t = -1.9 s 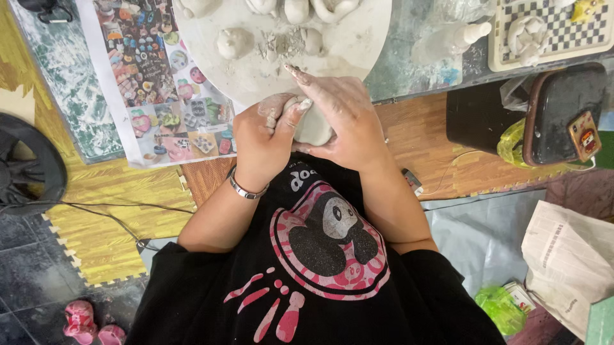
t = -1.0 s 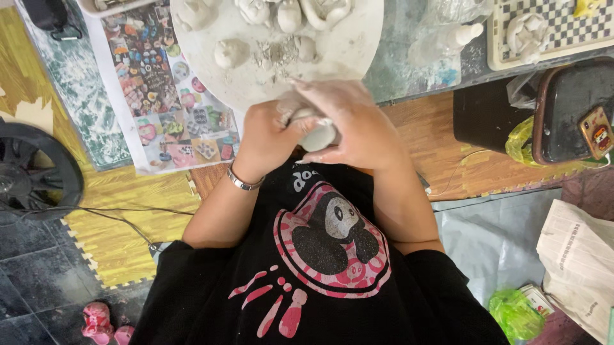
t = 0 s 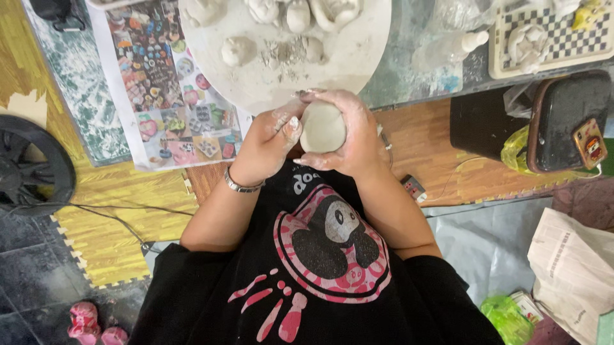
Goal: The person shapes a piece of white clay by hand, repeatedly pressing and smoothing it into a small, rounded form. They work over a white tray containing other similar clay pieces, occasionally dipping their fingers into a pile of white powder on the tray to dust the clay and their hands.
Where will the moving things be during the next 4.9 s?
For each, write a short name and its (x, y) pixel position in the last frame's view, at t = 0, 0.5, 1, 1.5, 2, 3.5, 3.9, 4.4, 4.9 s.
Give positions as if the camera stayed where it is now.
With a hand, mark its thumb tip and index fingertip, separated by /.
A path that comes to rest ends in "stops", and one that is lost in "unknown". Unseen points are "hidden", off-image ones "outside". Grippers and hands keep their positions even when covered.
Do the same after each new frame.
small white clay bowl: (322, 127) (326, 126) (322, 134) (317, 129) (326, 125) (323, 130) (328, 132) (317, 148) (328, 134)
left hand: (299, 121)/(319, 107) (298, 115)/(317, 100) (306, 113)/(317, 110) (310, 107)/(317, 114) (284, 105)/(317, 99) (320, 121)/(318, 107) (311, 122)/(315, 116) (305, 108)/(315, 114) (295, 111)/(317, 108)
right hand: (296, 158)/(317, 92) (307, 158)/(315, 94) (306, 163)/(309, 103) (303, 156)/(307, 95) (307, 153)/(318, 94) (306, 142)/(314, 94) (308, 161)/(320, 89) (304, 181)/(308, 99) (317, 189)/(326, 103)

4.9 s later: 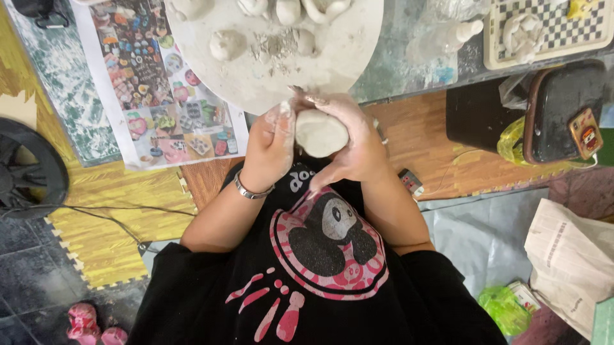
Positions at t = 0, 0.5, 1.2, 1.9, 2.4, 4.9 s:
small white clay bowl: (321, 133) (334, 156) (316, 116) (333, 122) (325, 125) (303, 103)
left hand: (287, 110)/(311, 107) (304, 137)/(311, 143) (280, 96)/(307, 106) (301, 130)/(321, 116) (291, 117)/(312, 109) (287, 99)/(303, 74)
right hand: (311, 189)/(318, 102) (318, 191)/(313, 122) (302, 154)/(341, 67) (307, 160)/(322, 90) (312, 159)/(322, 92) outside

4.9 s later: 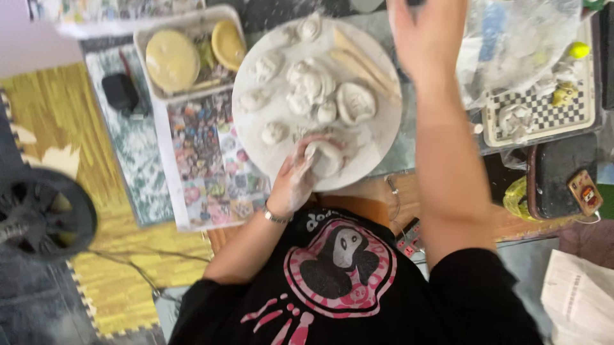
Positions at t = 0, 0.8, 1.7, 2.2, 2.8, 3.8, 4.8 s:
left hand: (312, 154)/(325, 137) (292, 147)/(315, 134) (292, 156)/(314, 142) (303, 156)/(313, 140) (299, 155)/(315, 140) (313, 171)/(323, 153) (309, 163)/(317, 144)
right hand: (385, 31)/(414, 10) (304, 152)/(310, 131) (308, 161)/(319, 128) (314, 155)/(322, 139) (311, 166)/(317, 133) (310, 162)/(318, 144) (312, 158)/(319, 146)

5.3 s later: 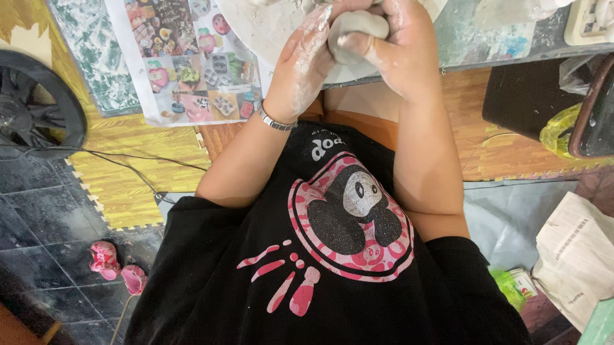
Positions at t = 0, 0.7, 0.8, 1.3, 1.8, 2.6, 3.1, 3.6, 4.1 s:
small white clay bowl: (356, 37) (359, 34) (358, 33) (356, 32) (360, 34) (350, 59) (333, 59) (332, 63) (340, 68)
left hand: (319, 25)/(348, 2) (330, 45)/(345, 12) (329, 42)/(344, 9) (313, 26)/(345, 5) (345, 39)/(356, 21) (330, 31)/(344, 24) outside/(341, 11) (288, 8)/(342, 14) (305, 20)/(350, 19)
right hand: (342, 45)/(352, 8) (342, 32)/(352, 12) (342, 28)/(353, 8) (359, 28)/outside (356, 19)/(361, 5) (367, 31)/(351, 18) (348, 59)/(342, 24) (346, 60)/(343, 28) (362, 35)/(347, 30)

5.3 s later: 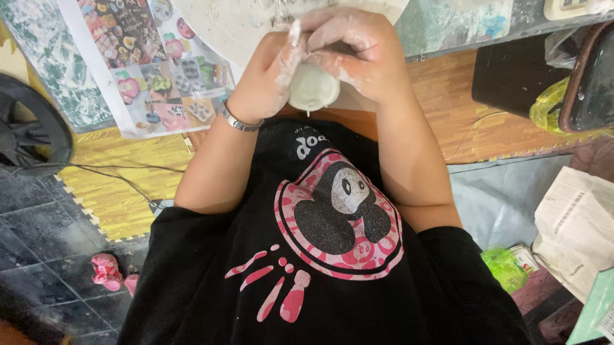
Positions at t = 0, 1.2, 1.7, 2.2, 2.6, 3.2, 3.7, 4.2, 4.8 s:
small white clay bowl: (313, 84) (326, 34) (297, 22) (307, 25) (302, 37) (320, 68) (313, 70) (315, 66) (315, 72)
left hand: (299, 40)/(324, 46) (292, 18)/outside (250, 7)/outside (268, 21)/outside (256, 10)/outside (281, 21)/(317, 3) (265, 7)/(322, 12) (273, 12)/(317, 11) (285, 13)/(315, 12)
right hand: (313, 58)/(313, 46) (299, 67)/outside (321, 75)/outside (307, 48)/outside (318, 75)/outside (333, 31)/outside (318, 30)/(313, 31) (305, 45)/(303, 24) (312, 36)/(303, 26)

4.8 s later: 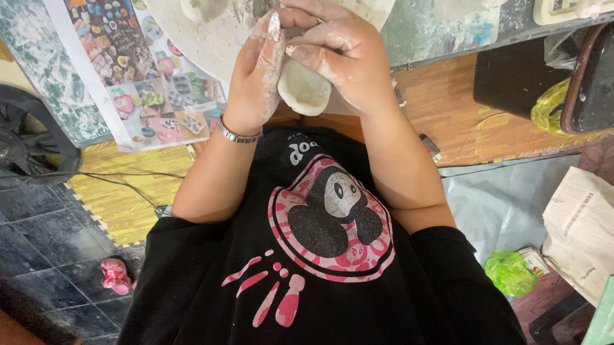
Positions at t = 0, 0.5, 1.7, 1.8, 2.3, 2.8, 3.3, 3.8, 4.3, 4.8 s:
small white clay bowl: (304, 85) (300, 93) (299, 46) (296, 43) (315, 42) (309, 31) (306, 34) (305, 32) (301, 36) (304, 32)
left hand: (273, 31)/(303, 28) (275, 46)/(309, 21) (255, 35)/(268, 3) (254, 34)/(273, 4) (287, 42)/(299, 5) (278, 37)/(291, 1) (272, 35)/outside (277, 35)/outside (271, 51)/outside (276, 39)/outside
right hand: (299, 52)/(290, 42) (300, 55)/(301, 50) (297, 110)/outside (280, 105)/outside (289, 85)/(335, 8) (324, 65)/outside (309, 60)/outside (328, 30)/outside (287, 75)/outside (314, 44)/outside

